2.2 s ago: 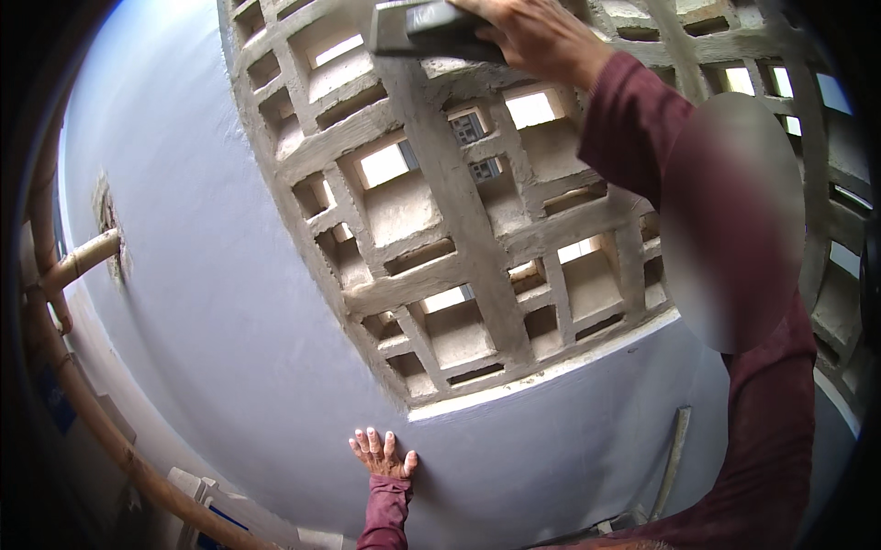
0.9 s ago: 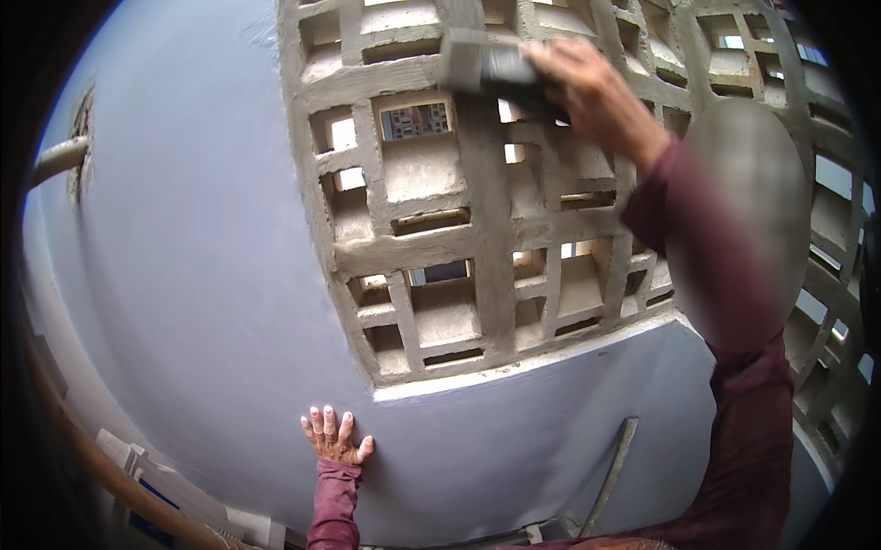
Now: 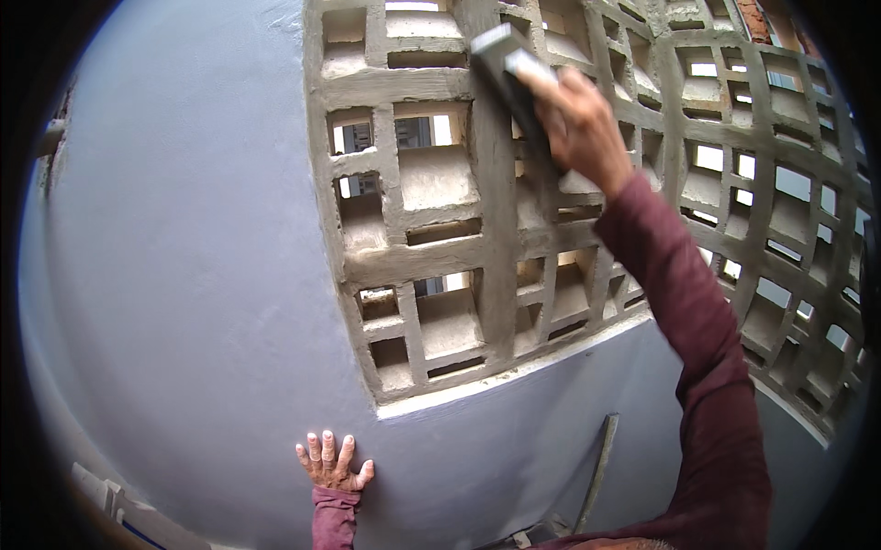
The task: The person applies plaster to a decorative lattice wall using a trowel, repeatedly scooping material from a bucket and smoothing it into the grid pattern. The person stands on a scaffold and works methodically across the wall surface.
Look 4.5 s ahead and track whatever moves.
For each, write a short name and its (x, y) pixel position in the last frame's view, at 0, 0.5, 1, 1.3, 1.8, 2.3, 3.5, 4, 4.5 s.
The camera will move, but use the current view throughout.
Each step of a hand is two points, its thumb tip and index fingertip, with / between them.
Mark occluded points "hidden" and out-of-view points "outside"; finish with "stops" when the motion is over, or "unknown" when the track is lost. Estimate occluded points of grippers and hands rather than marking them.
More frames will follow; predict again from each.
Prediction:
dark rectangular plastering trowel: (520, 91) (521, 117) (525, 35) (526, 203) (583, 133) (562, 94) (506, 89) (579, 518) outside
left hand: (369, 462)/(347, 435) (372, 462)/(351, 436) (374, 464)/(354, 437) (372, 463)/(352, 436) (372, 464)/(353, 438) (368, 463)/(349, 437) (370, 464)/(350, 437) (362, 460)/(346, 434) (382, 490)/(362, 461)
right hand: (549, 106)/(526, 76) (554, 124)/(528, 94) (546, 43)/(523, 8) (565, 211)/(543, 169) (598, 134)/(598, 103) (576, 73)/(558, 71) (543, 118)/(536, 77) (587, 524)/(585, 510) outside

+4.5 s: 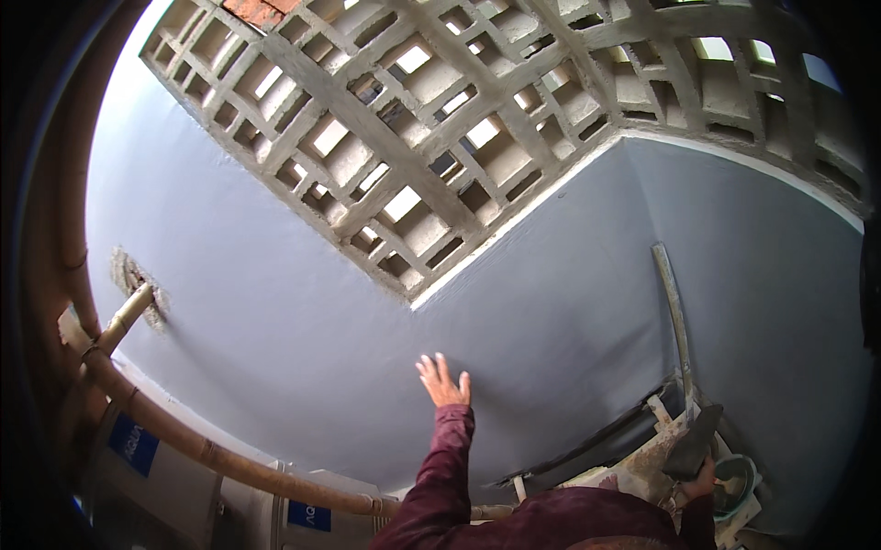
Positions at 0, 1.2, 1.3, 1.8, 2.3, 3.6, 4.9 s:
dark rectangular plastering trowel: (694, 441) (673, 425) (647, 385) (325, 75) (310, 55) (687, 475) (687, 467)
left hand: (468, 377)/(442, 357) (555, 471)/(548, 460) (518, 434)/(503, 422) (413, 353)/(381, 352) (416, 358)/(387, 355) (583, 544)/(583, 526) (584, 538)/(584, 528)
right hand: (703, 449)/(694, 441) (677, 421)/(680, 400) (654, 386)/(658, 355) (326, 74)/(305, 51) (299, 49)/(283, 34) (694, 466)/(698, 467) (679, 478)/(685, 469)

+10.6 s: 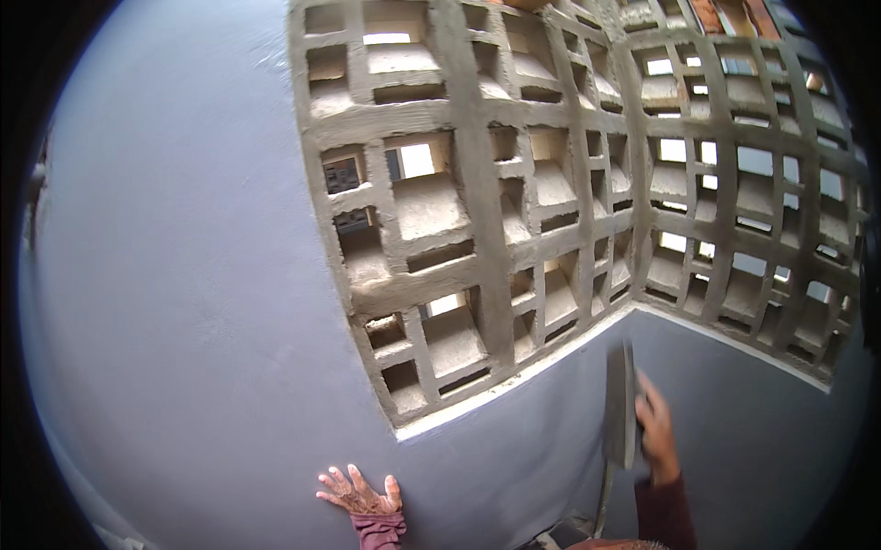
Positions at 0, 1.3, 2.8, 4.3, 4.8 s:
dark rectangular plastering trowel: (624, 404) outside outside (477, 31) (478, 24)
left hand: (387, 479)/(347, 467) outside outside (412, 473)/(374, 462) unknown
right hand: (639, 401)/(638, 374) outside outside (502, 27)/(493, 4) (511, 24)/outside

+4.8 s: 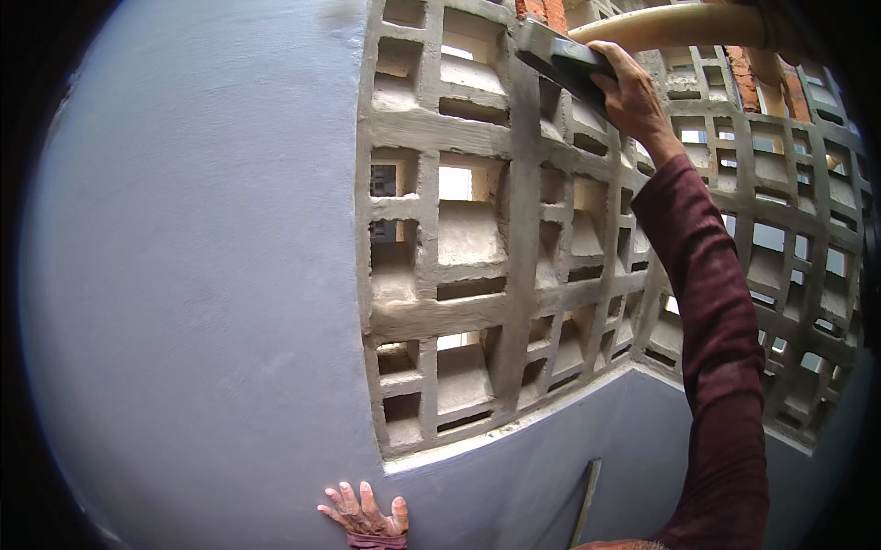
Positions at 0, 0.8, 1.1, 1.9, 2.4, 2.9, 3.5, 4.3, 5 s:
dark rectangular plastering trowel: (567, 66) (578, 76) (571, 84) (539, 86) (549, 69) (541, 113) (549, 72) (516, 297) (496, 51)
right hand: (597, 74)/(593, 47) (605, 79)/(597, 53) (593, 81)/(595, 54) (552, 65)/(551, 41) (557, 48)/(554, 28) (550, 97)/(546, 68) (557, 48)/(555, 28) (534, 304)/(497, 289) (508, 449)/(476, 441)

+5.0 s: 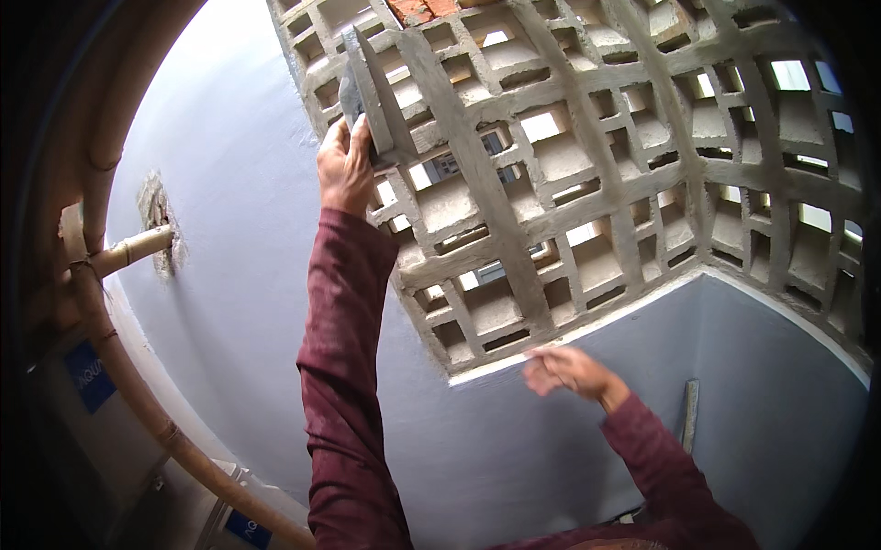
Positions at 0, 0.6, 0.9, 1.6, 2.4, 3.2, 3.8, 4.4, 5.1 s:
dark rectangular plastering trowel: (374, 96) (404, 85) (404, 84) (411, 113) (596, 471) outside outside outside outside
left hand: (360, 117)/(371, 117) (393, 98)/(384, 91) (393, 96)/(386, 90) (398, 130)/(396, 110) (577, 488)/(600, 486) outside outside outside outside
right hand: (547, 362)/(528, 356) (647, 535)/(646, 533) (641, 533)/(640, 530) (639, 541)/(638, 537) (612, 495)/(595, 488) outside outside outside outside

